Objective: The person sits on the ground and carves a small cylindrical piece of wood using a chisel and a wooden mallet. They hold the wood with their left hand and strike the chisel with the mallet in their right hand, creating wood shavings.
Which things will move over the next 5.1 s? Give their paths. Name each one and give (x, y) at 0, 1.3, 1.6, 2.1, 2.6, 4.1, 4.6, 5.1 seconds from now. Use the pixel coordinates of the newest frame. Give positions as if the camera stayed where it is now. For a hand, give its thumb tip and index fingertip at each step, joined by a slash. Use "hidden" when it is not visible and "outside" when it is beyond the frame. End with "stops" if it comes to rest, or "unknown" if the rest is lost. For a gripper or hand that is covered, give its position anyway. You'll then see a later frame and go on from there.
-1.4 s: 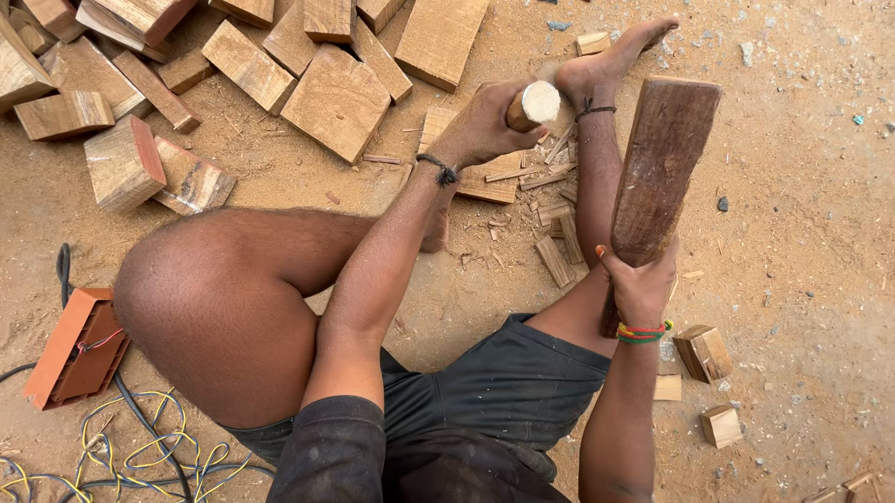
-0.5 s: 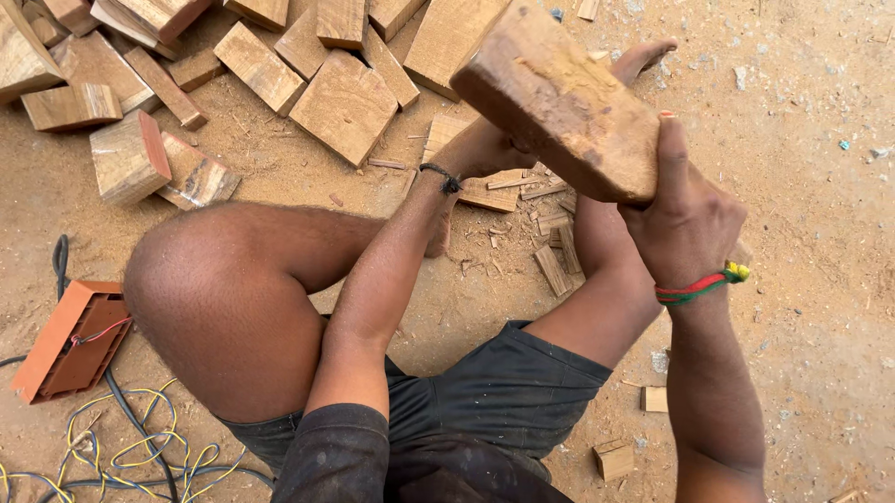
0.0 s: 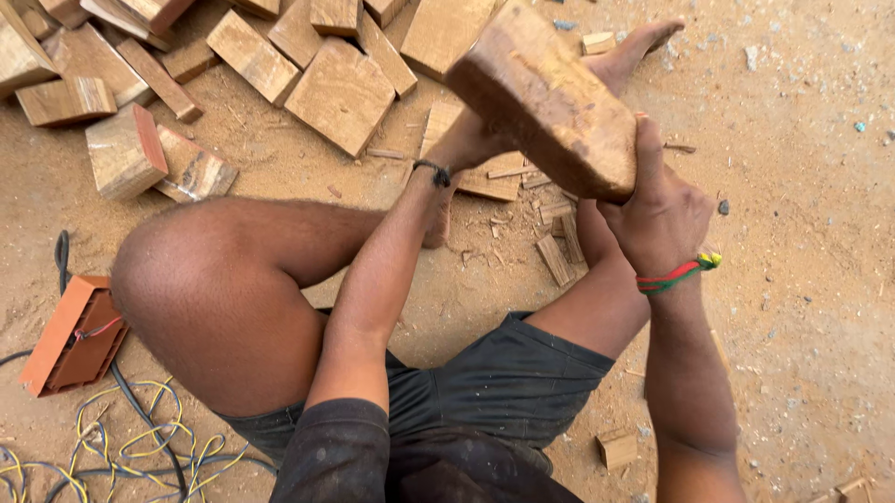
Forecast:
wooden-handled chisel: hidden (451, 58) (444, 52) (437, 59) (448, 55) (544, 95) (528, 87) hidden
thin wood slat: hidden (476, 126) (476, 126) (500, 137) (480, 145) hidden hidden hidden
left hand: (528, 139)/(526, 115) (481, 59)/(464, 31) (478, 48)/(456, 27) (465, 56)/(444, 31) (479, 49)/(459, 30) (566, 115)/(569, 69) (558, 108)/(553, 68) (544, 139)/(542, 96)
right hand: (599, 192)/(646, 115) (544, 162)/(566, 138) (493, 165)/(497, 146) (495, 149)/(499, 148) (483, 152)/(484, 142) (566, 150)/(562, 150) outside (446, 57)/(498, 87)

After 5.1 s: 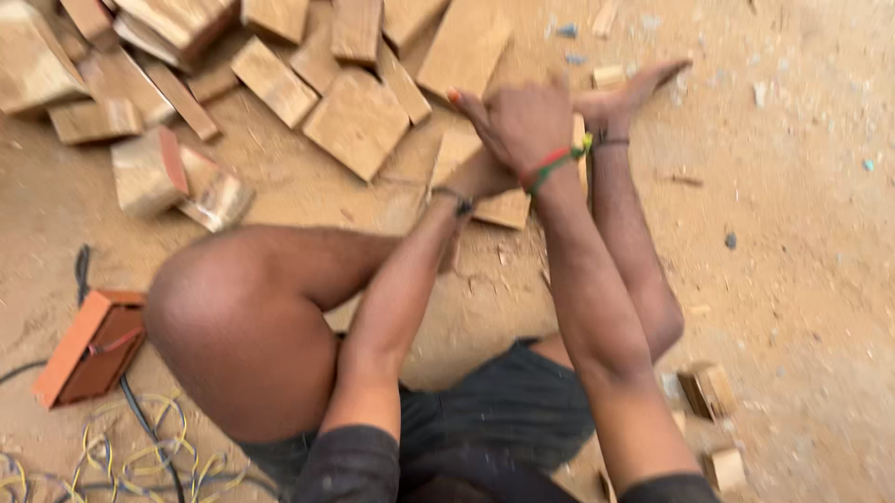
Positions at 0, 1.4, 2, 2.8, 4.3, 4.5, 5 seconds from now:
wooden-handled chisel: hidden hidden (521, 160) (509, 142) (521, 171) (549, 113) (426, 25)
wooden mallet: (578, 161) (578, 161) (578, 161) (578, 161) (578, 161) (570, 163) (565, 139)
left hand: (552, 175)/(553, 132) (556, 178)/(552, 156) (549, 183)/(538, 162) (537, 147)/(530, 121) (519, 184)/(537, 169) (503, 140)/(506, 113) (425, 58)/(426, 42)
right hand: (460, 94)/(509, 124) (523, 85)/(507, 87) (516, 73)/(510, 103) (615, 141)/(585, 136) (535, 273)/(539, 267) (558, 224)/(576, 217) (568, 226)/(582, 231)

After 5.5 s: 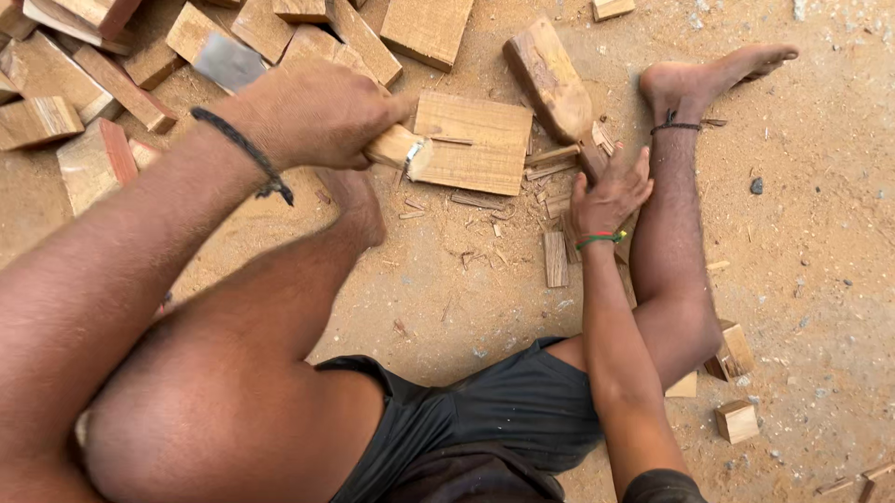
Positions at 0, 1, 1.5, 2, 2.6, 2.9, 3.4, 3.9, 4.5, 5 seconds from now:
wooden-handled chisel: (329, 115) (342, 149) (318, 149) (303, 147) (303, 151) (306, 140) (303, 123) (307, 140) (337, 158) (302, 131)
narrow wood offcut: (552, 155) (477, 207) (464, 209) (476, 210) (513, 200) (498, 231) (740, 339) hidden hidden hidden
dark wood strip: (478, 201) (478, 201) (478, 201) (478, 201) (487, 232) (462, 256) hidden hidden hidden hidden
left hand: (373, 158)/(378, 124) (375, 194)/(370, 168) (350, 191)/(352, 161) (340, 189)/(338, 152) (339, 191)/(339, 154) (347, 180)/(344, 143) (329, 170)/(328, 132) (341, 182)/(340, 148) (366, 190)/(371, 160) (332, 175)/(330, 132)
right hand: (581, 173)/(618, 144) (491, 214)/(490, 208) (469, 223)/(476, 211) (485, 219)/(487, 203) (482, 206)/(485, 209) (463, 242)/(464, 229) (736, 339)/(748, 317) (764, 342)/(806, 322) (458, 163)/(467, 127) (553, 199)/(562, 196)

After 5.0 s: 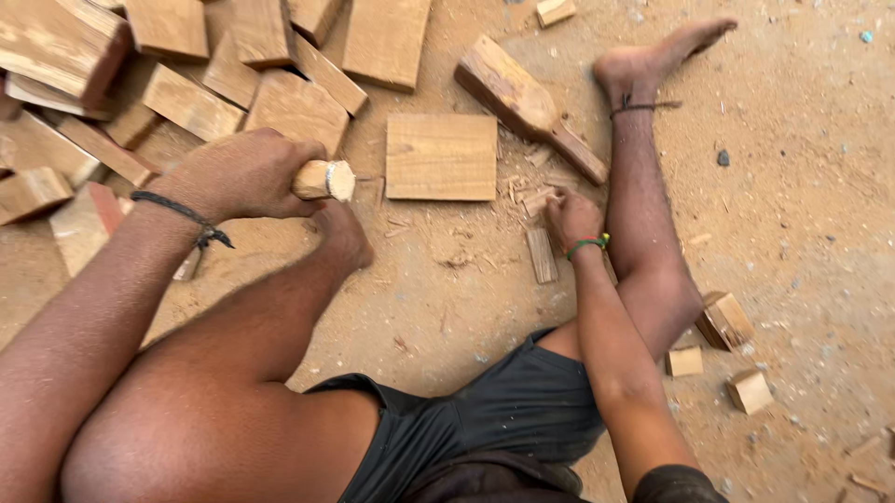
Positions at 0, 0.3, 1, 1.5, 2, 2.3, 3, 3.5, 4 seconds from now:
wooden-handled chisel: (282, 179) (264, 172) (268, 176) (297, 152) (360, 159) (311, 158) (295, 177) (259, 163) (240, 150)
flat brown wood piece: (559, 243) (552, 243) (538, 244) (507, 215) (507, 174) (489, 167) (432, 158) stops
flat pale wood piece: (541, 254) (541, 254) (539, 261) (502, 240) stops
left hand: (319, 218)/(311, 174) (302, 213)/(310, 158) (305, 214)/(300, 164) (334, 195)/(330, 148) (388, 203)/(381, 163) (344, 203)/(338, 164) (322, 213)/(319, 179) (290, 202)/(281, 166) (280, 185)/(266, 143)
right hand: (546, 198)/(554, 193) (539, 205)/(555, 196) (527, 241)/(545, 222) (514, 204)/(514, 197) (515, 172)/(520, 159) (492, 167)/(495, 155) (441, 161)/(440, 146) (439, 158)/(437, 140) (514, 133)/(528, 112)

